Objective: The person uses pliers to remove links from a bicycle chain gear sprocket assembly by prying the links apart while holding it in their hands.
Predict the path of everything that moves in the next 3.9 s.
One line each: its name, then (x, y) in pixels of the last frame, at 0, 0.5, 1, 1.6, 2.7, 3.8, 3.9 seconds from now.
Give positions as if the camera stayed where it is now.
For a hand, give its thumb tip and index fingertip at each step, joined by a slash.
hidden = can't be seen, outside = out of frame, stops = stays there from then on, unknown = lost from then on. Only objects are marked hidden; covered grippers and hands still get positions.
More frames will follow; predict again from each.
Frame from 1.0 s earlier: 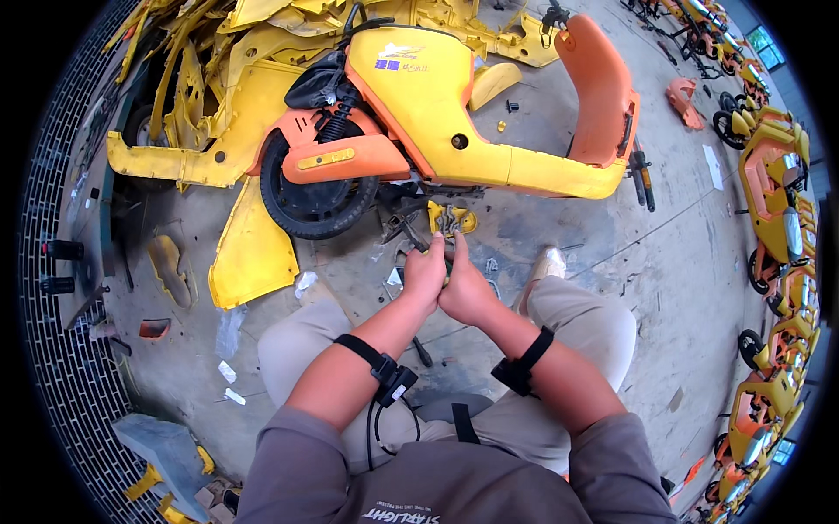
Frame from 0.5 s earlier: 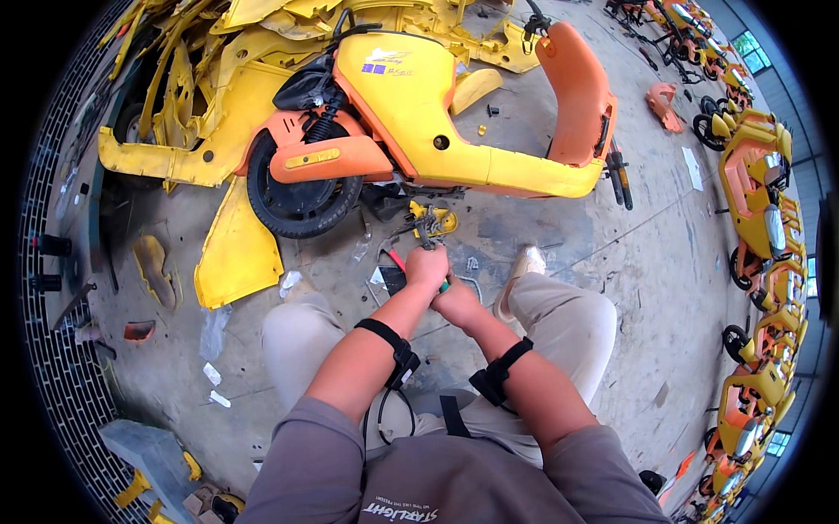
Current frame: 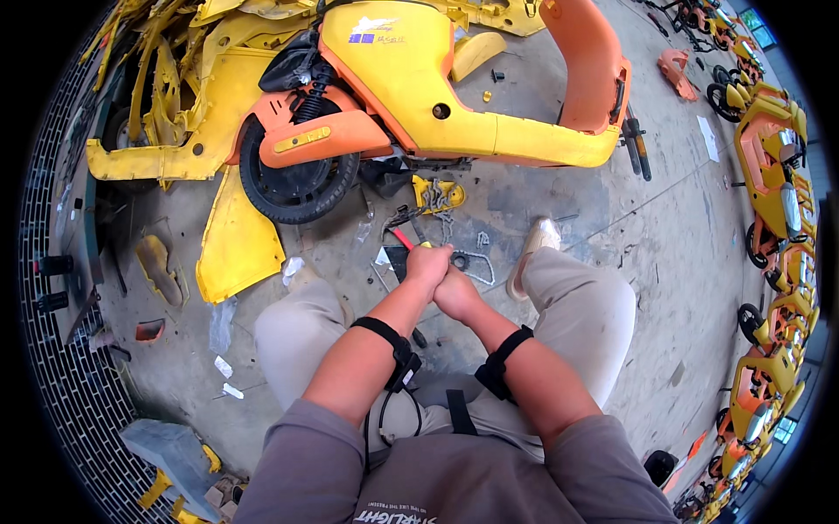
green and yellow handled pliers: (426, 245) (429, 249) (426, 249) (442, 250) (448, 232) (457, 230) (457, 230)
left hand: (450, 245)/(444, 258) (448, 246)/(445, 260) (446, 246)/(446, 261) (347, 216)/(333, 169) (364, 219)/(371, 179) (370, 224)/(382, 181) (371, 225)/(381, 179)
right hand: (421, 281)/(434, 261) (425, 283)/(442, 264) (429, 291)/(448, 274) (477, 280)/(480, 245) (457, 312)/(434, 258) (465, 317)/(442, 247) (465, 316)/(442, 247)

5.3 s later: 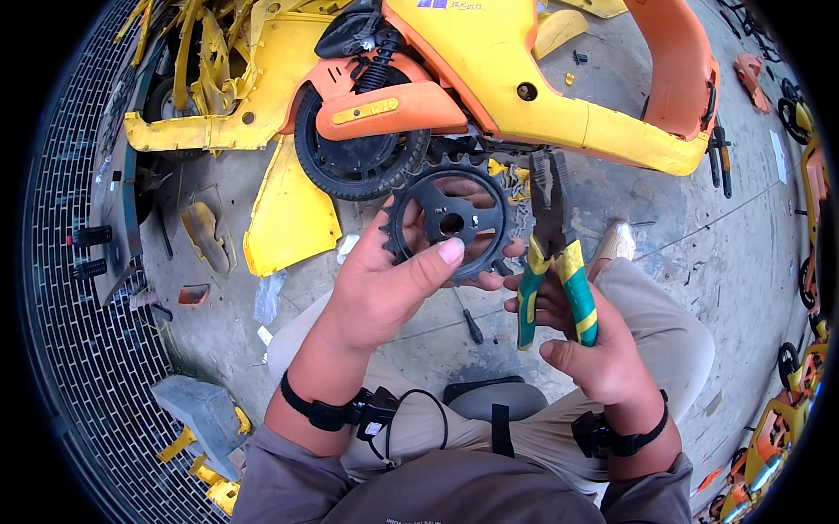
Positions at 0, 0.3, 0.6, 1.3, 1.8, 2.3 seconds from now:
green and yellow handled pliers: (551, 252) (552, 250) (553, 251) (524, 269) stops
left hand: (461, 241)/(472, 182) (460, 241)/(472, 183) (460, 242)/(474, 185) (447, 238)/(439, 160) (435, 249)/(442, 160) (443, 241)/(449, 166)
right hand: (545, 353)/(531, 270) (544, 351)/(531, 269) (545, 352)/(531, 269) (553, 338)/(537, 252) stops

